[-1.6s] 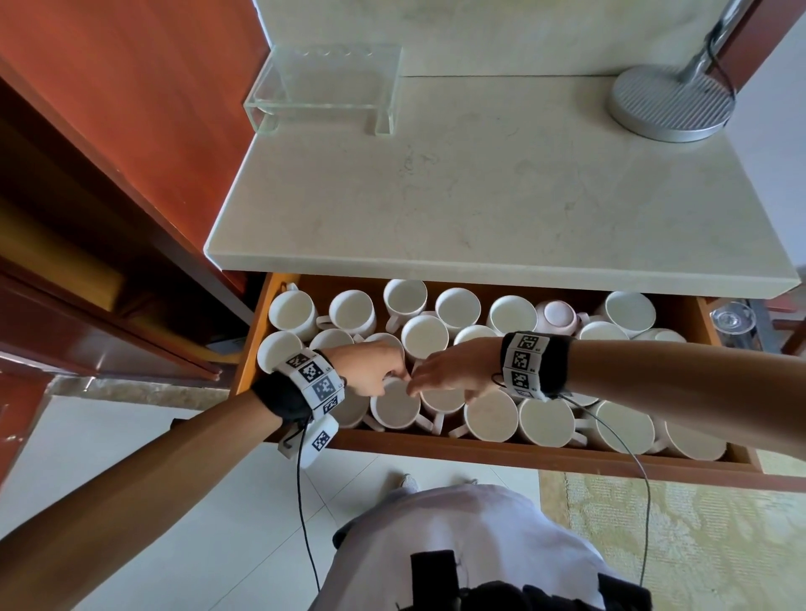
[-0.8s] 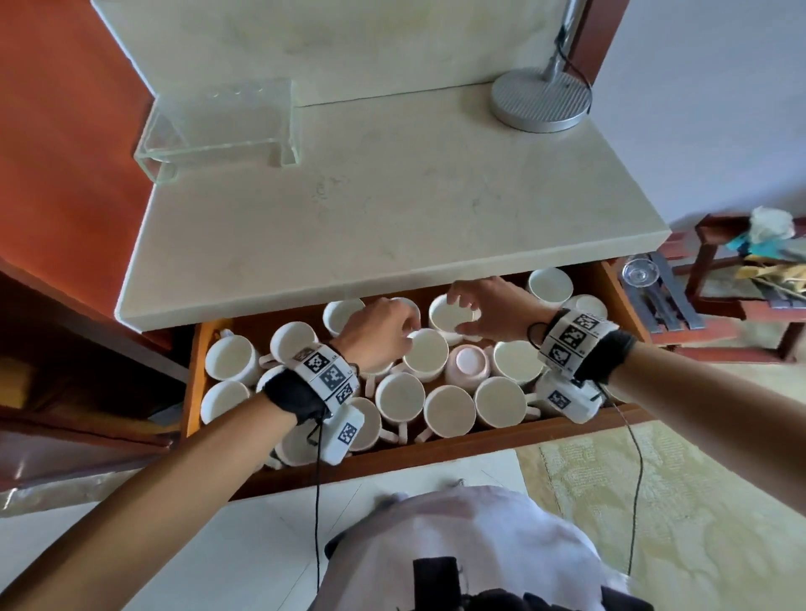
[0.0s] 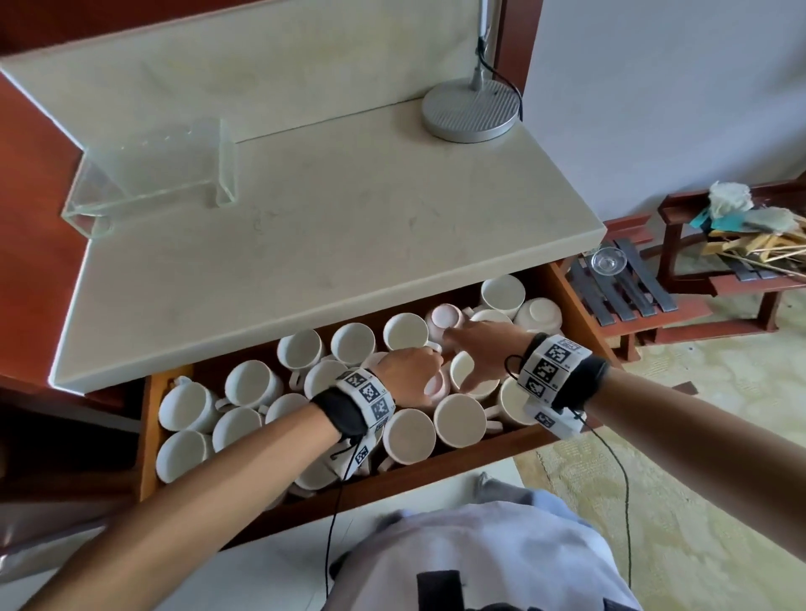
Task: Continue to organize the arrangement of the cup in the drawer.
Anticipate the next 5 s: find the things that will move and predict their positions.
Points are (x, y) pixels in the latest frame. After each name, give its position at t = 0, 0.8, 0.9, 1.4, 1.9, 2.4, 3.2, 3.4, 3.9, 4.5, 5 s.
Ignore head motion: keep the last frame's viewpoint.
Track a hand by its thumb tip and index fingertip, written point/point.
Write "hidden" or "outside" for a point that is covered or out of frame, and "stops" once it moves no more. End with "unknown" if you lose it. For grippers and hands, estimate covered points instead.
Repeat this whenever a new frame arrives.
white mug with pinkish base: (433, 384) (437, 379) (437, 377) (418, 316) (431, 262) (437, 278) (419, 325) (424, 342) (425, 370) stops
left hand: (437, 393)/(428, 374) (433, 403)/(435, 370) (432, 399)/(432, 372) (447, 347)/(416, 303) (429, 280)/(406, 250) (402, 253)/(387, 223) (387, 308)/(390, 306) (402, 347)/(398, 345) (409, 396)/(403, 387) (374, 401)/(385, 389) (372, 394)/(368, 406)
right hand: (461, 391)/(453, 343) (472, 375)/(455, 322) (467, 370)/(453, 317) (442, 337)/(431, 289) (456, 264)/(436, 246) (454, 306)/(433, 239) (435, 342)/(398, 293) (448, 365)/(402, 323) (454, 387)/(403, 356) (450, 366)/(395, 361) (454, 366)/(398, 361)

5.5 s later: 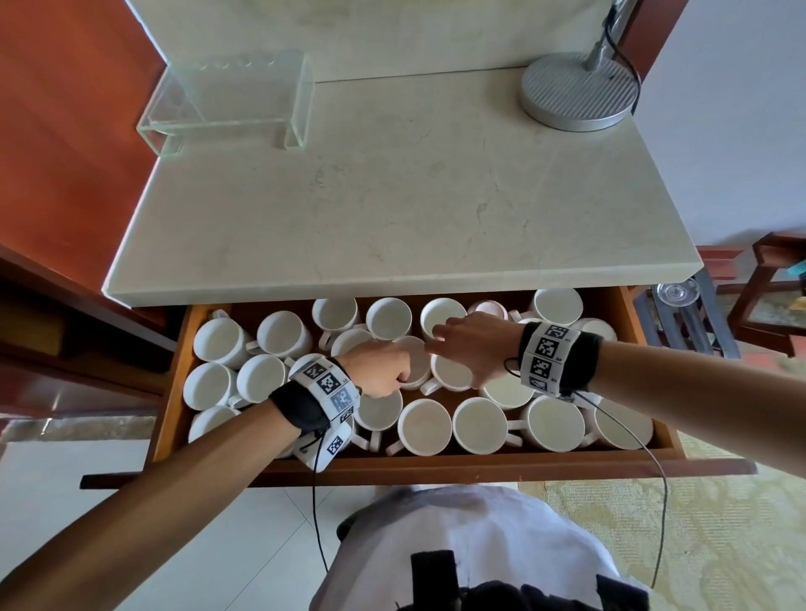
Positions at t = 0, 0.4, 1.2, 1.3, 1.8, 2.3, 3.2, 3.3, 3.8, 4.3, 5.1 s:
white mug with pinkish base: (452, 372) (450, 377) (507, 382) stops
white mug with pink base: (489, 312) (489, 312) (489, 312) (502, 322) (505, 320) (507, 326) (526, 325) (529, 320) (536, 287) (560, 287) (560, 329)
left hand: (387, 375)/(381, 386) (383, 375)/(380, 384) (480, 336)/(485, 325) (494, 338)/(500, 321) (484, 329)/(498, 314) (488, 331)/(498, 319) (514, 348)/(513, 306) (532, 350)/(519, 292) (528, 319)/(492, 256) (560, 339)/(536, 250) (525, 360)/(526, 299)
right hand: (475, 385)/(435, 348) (478, 393)/(439, 351) (562, 363)/(545, 330) (590, 373)/(575, 339) (582, 379)/(577, 346) (563, 365)/(556, 332) (538, 329)/(525, 295) (538, 330)/(519, 289) (552, 284)/(523, 257) (533, 306)/(543, 237) (550, 354)/(509, 279)

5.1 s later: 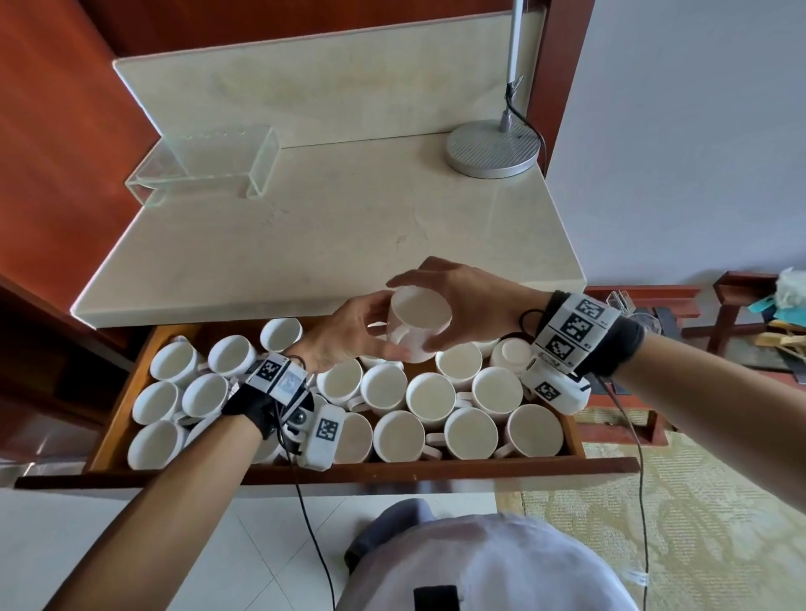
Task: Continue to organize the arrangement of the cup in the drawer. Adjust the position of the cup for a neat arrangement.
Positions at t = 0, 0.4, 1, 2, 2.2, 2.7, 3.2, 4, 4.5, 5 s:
white mug with pink base: (417, 321) (422, 342) (413, 339) (403, 344) (403, 345) (415, 336) stops
left hand: (410, 358)/(416, 307) (381, 362)/(381, 331) (374, 367)/(370, 363) (372, 358)/(360, 360) (372, 359)/(355, 361) (414, 342)/(409, 344) (447, 362)/(459, 355) (459, 365)/(471, 358) (463, 361)/(470, 356) (507, 383)/(493, 335)
right hand: (426, 351)/(389, 286) (438, 369)/(408, 315) (441, 369)/(409, 326) (424, 347)/(394, 331) (430, 347)/(394, 331) (468, 358)/(450, 332) (508, 363)/(510, 349) (520, 357)/(511, 338) (517, 343)/(513, 333) (528, 346)/(524, 325)

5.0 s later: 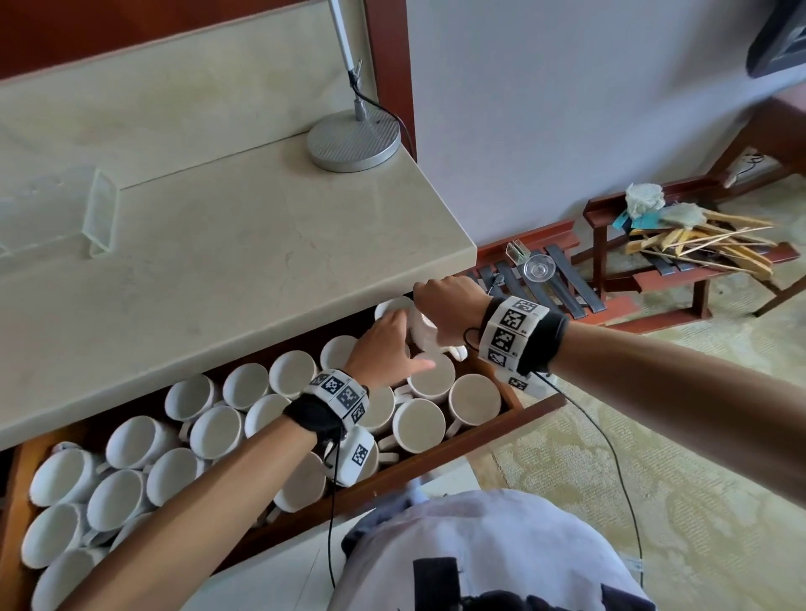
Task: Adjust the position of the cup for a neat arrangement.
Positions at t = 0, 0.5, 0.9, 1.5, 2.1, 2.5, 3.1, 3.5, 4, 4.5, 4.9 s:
white mug: (426, 328) (374, 330) (324, 330) (340, 314) (387, 291) (413, 304) (427, 323) (420, 322) stops
left hand: (436, 365)/(411, 323) (392, 363)/(361, 323) (352, 354)/(306, 302) (364, 348)/(301, 251) (385, 320)/(364, 329) (399, 312)/(382, 319) (399, 357)/(394, 332) (400, 368)/(395, 331) (400, 370)/(388, 337) (402, 372)/(389, 325) (404, 369)/(390, 328)
right hand: (442, 324)/(434, 305) (393, 341)/(382, 297) (373, 343)/(331, 279) (362, 351)/(320, 265) (395, 330)/(391, 262) (424, 338)/(392, 278) (436, 359)/(437, 307) (439, 351)/(427, 308) (442, 326)/(424, 309) (438, 347)/(430, 323) (426, 361)/(431, 322)

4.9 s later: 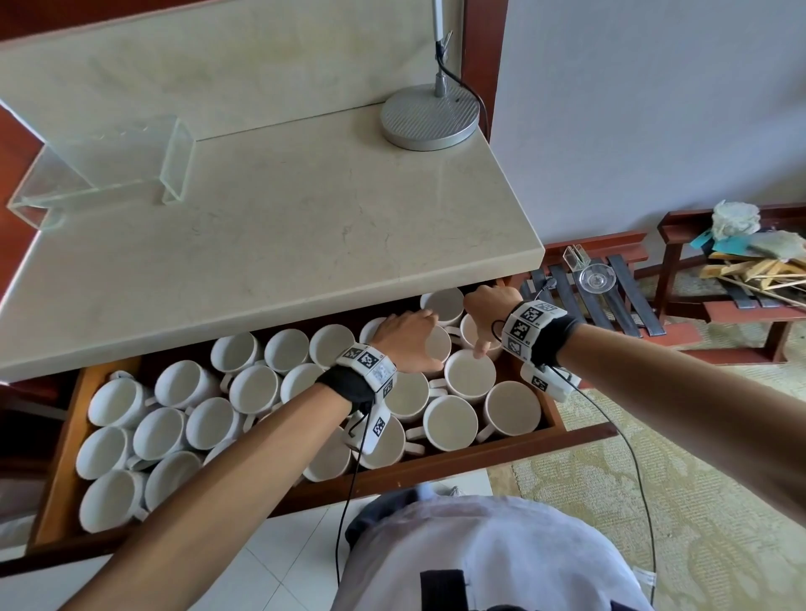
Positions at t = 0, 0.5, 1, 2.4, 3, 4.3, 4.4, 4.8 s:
white mug: (477, 330) (476, 306) stops
white mug: (470, 374) (470, 374) (474, 374) (469, 342) stops
left hand: (444, 363)/(435, 319) (461, 378)/(469, 338) (478, 403)/(466, 360) (448, 413)/(450, 388) (453, 400)/(441, 401) (411, 389)/(419, 380) (407, 401)/(417, 385) (400, 411)/(402, 394)
right hand: (469, 360)/(480, 321) (491, 385)/(479, 340) (493, 428)/(491, 382) (527, 428)/(498, 389) (535, 412)/(471, 383) (464, 406)/(464, 378) (456, 414)/(455, 383) (458, 388)/(443, 375)

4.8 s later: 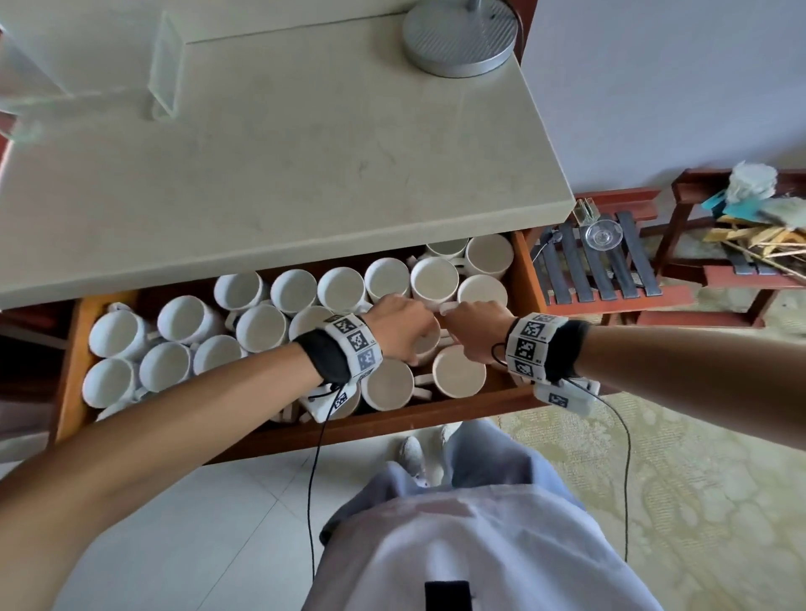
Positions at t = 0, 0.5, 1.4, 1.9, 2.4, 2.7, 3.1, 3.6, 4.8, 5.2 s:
white mug with pinkish base: (422, 336) (414, 313) (407, 310) stops
white mug: (387, 384) (387, 384) (387, 384) (387, 384) (387, 384) (387, 384) (387, 384) (387, 384) (400, 374) (412, 368)
white mug: (458, 370) (464, 350) (456, 348) (454, 353) (463, 353) (464, 352) (464, 351) (466, 351) (466, 358) (466, 358)
left hand: (412, 358)/(414, 341) (404, 320)/(402, 324) (433, 346)/(428, 362) (431, 349)/(423, 359) (435, 349)/(432, 355) (437, 350)/(434, 356) (441, 348)/(435, 350) (438, 349)/(435, 348) (379, 379)/(370, 384) (386, 370)/(377, 377)
right hand: (471, 338)/(455, 325) (460, 312)/(454, 317) (474, 378)/(459, 332) (475, 380)/(439, 329) (486, 370)/(437, 323) (487, 371)/(436, 325) (485, 350)/(450, 320) (472, 345)/(444, 322) (433, 375)/(429, 360) (435, 364)/(409, 343)

